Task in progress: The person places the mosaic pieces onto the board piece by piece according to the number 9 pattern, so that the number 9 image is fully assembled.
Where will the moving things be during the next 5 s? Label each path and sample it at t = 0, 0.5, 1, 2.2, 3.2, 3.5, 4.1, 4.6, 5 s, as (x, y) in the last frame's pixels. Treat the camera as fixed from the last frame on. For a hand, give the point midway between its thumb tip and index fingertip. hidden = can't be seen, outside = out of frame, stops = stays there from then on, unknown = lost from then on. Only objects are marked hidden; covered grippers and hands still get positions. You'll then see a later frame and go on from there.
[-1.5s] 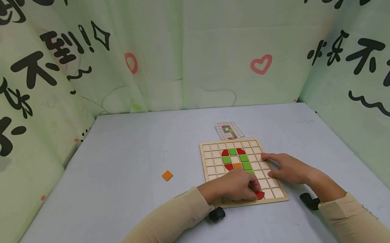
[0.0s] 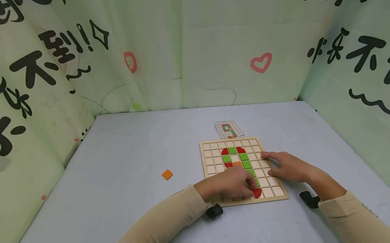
left hand: (257, 191) (258, 193) (259, 193) (240, 179) (214, 171) (207, 170) (197, 168) (190, 168) (182, 167)

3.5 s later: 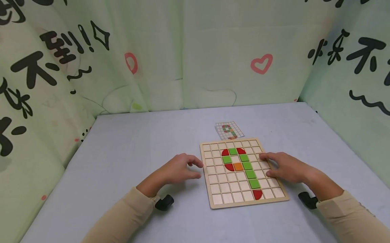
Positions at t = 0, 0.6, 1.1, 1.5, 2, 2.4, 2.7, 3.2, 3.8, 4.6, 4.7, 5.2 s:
left hand: (207, 170) (198, 169) (190, 168) (182, 167) (176, 173) stops

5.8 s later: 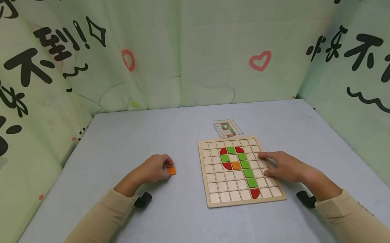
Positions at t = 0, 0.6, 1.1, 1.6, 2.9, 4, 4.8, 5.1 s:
orange square tile: (172, 171) (175, 171) (182, 173) (189, 174) (214, 179) (240, 189) (244, 191) (246, 193)
left hand: (177, 170) (181, 171) (187, 173) (195, 173) (218, 178) (243, 186) (248, 188) (250, 191)

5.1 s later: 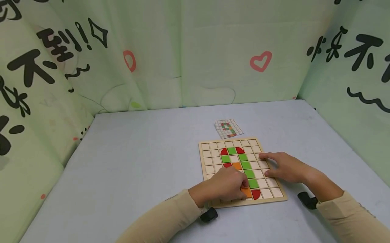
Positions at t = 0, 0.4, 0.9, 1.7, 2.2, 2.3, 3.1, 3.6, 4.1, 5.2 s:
wooden grid mosaic board: (238, 171) (238, 171) (238, 171) (238, 171) (240, 171) (240, 171) (245, 170) (248, 169) stops
orange square tile: (246, 193) (247, 194) (247, 193) (245, 194) (245, 192) (246, 192) (260, 187) stops
left hand: (250, 191) (250, 192) (250, 192) (250, 192) (252, 192) (252, 191) (238, 181) (227, 170) (222, 164) (217, 161)
right hand: (264, 164) (264, 164) (265, 164) (266, 164) (268, 164) (268, 164) (275, 163) stops

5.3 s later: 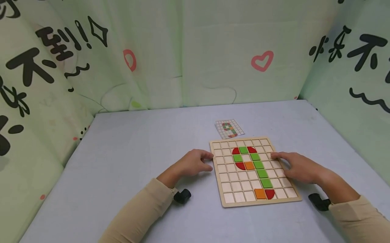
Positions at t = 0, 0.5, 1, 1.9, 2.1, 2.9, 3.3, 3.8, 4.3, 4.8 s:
wooden grid mosaic board: (250, 170) (255, 169) (257, 168) stops
right hand: (279, 163) (283, 162) (286, 162) stops

